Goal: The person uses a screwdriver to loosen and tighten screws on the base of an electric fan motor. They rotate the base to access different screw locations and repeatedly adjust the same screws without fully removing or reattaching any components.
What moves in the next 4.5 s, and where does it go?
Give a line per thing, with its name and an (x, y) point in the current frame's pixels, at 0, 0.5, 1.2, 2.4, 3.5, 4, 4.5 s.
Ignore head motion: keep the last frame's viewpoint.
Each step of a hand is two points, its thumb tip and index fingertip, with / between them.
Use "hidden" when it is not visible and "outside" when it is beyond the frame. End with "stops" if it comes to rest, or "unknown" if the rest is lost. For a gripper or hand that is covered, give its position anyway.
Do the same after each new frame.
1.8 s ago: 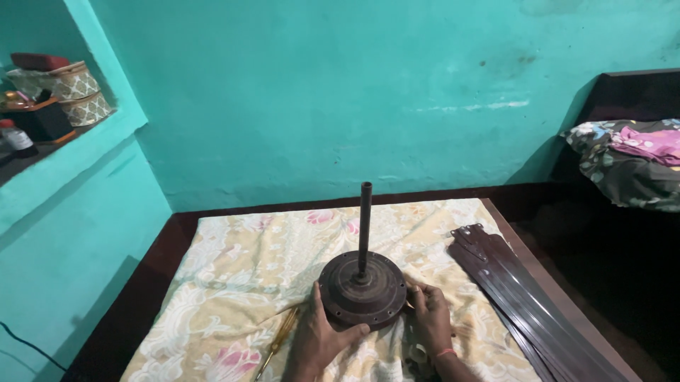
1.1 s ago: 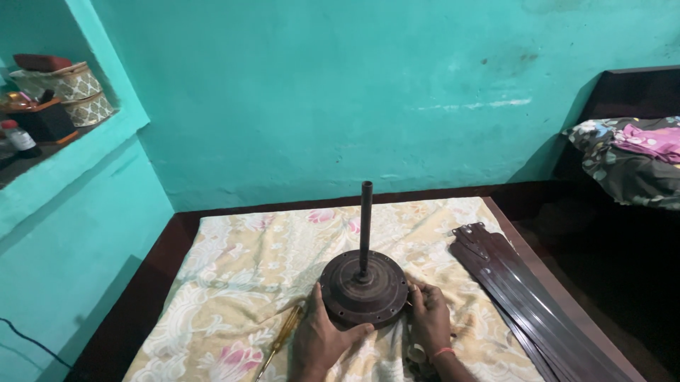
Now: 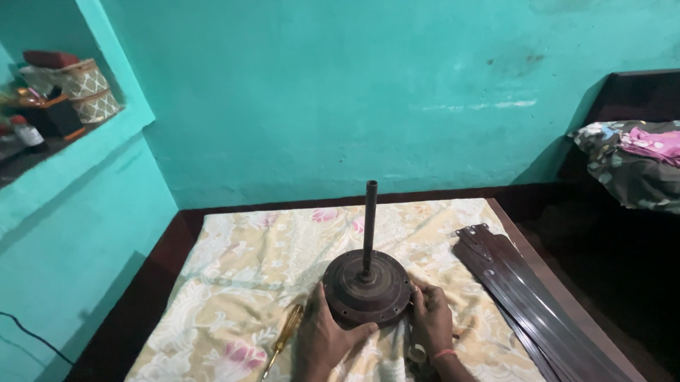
right hand: (417, 290)/(418, 288) (413, 285)/(414, 283) (413, 282)/(411, 277) (406, 281)/(407, 278) (408, 280)/(405, 279) (405, 280)/(405, 281) (403, 277)/(402, 276)

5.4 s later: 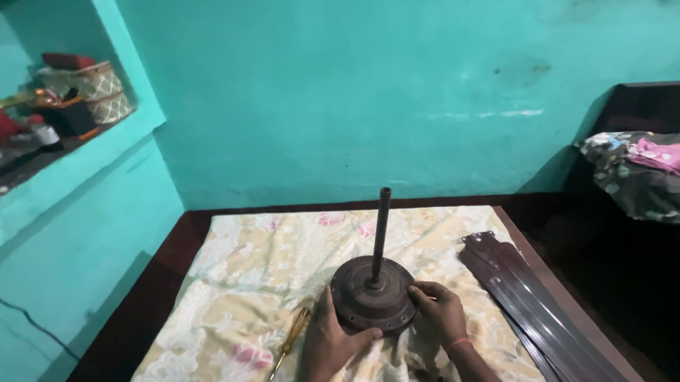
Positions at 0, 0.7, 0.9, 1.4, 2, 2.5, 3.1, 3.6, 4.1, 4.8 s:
yellow-handled screwdriver: (290, 343) (290, 343) (290, 343) (290, 343) (290, 343) (295, 329) (348, 278) (417, 246) stops
left hand: (379, 331)/(323, 284) (381, 330)/(323, 286) (379, 331)/(322, 287) (380, 330)/(323, 286) (376, 330)/(322, 283) (300, 338)/(291, 319) (349, 293)/(338, 249) (409, 247)/(398, 213) (411, 250)/(400, 218) (408, 252)/(395, 221)
right hand: (413, 291)/(414, 287) (417, 292)/(414, 285) (415, 291)/(415, 287) (418, 293)/(416, 287) (413, 290)/(412, 284) (427, 290)/(416, 285) (423, 294)/(417, 284) stops

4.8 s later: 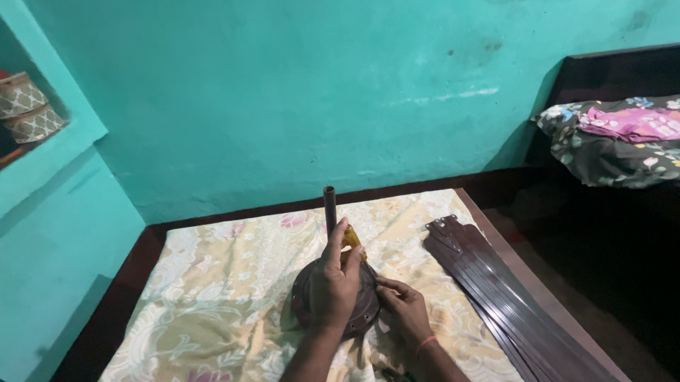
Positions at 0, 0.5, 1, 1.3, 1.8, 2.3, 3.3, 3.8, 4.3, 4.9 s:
yellow-handled screwdriver: (359, 250) (366, 249) (372, 244) stops
left hand: (359, 251)/(342, 221) (367, 249)/(356, 217) (377, 245)/(368, 215) (375, 244)/(368, 213) (377, 240)/(372, 209) (378, 236)/(374, 205) (382, 238)/(378, 206) (384, 240)/(382, 206) stops

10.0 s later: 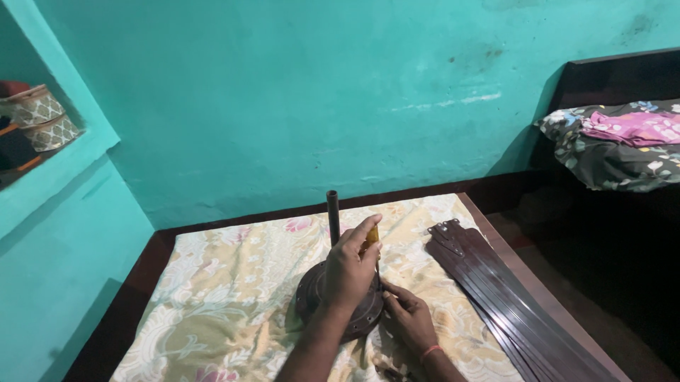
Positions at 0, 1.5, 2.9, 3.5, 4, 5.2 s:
yellow-handled screwdriver: (374, 245) (379, 243) (385, 248) (372, 252) (369, 253) (338, 255)
left hand: (379, 246)/(376, 216) (380, 243)/(381, 209) (387, 250)/(392, 223) (380, 250)/(379, 225) (371, 248)/(368, 223) (335, 248)/(331, 224)

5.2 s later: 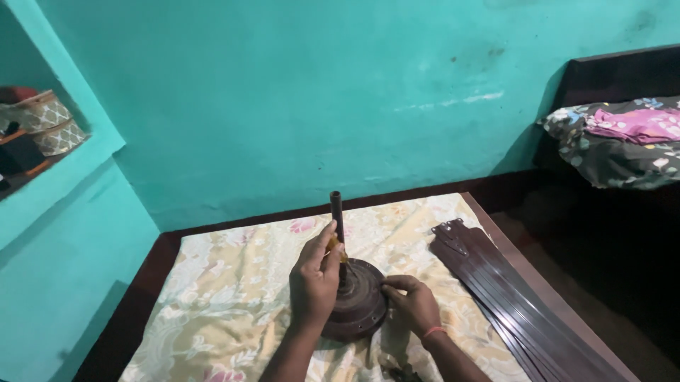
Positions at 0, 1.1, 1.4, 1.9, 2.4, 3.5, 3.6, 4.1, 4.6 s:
yellow-handled screwdriver: (341, 254) (335, 258) (335, 258) (336, 257) (337, 259) (363, 259) (363, 259) (367, 260) (374, 255)
left hand: (339, 246)/(334, 223) (332, 254)/(326, 229) (331, 253)/(325, 229) (330, 255)/(324, 229) (334, 254)/(330, 229) (361, 254)/(356, 229) (360, 256)/(355, 231) (365, 256)/(360, 231) (373, 252)/(370, 225)

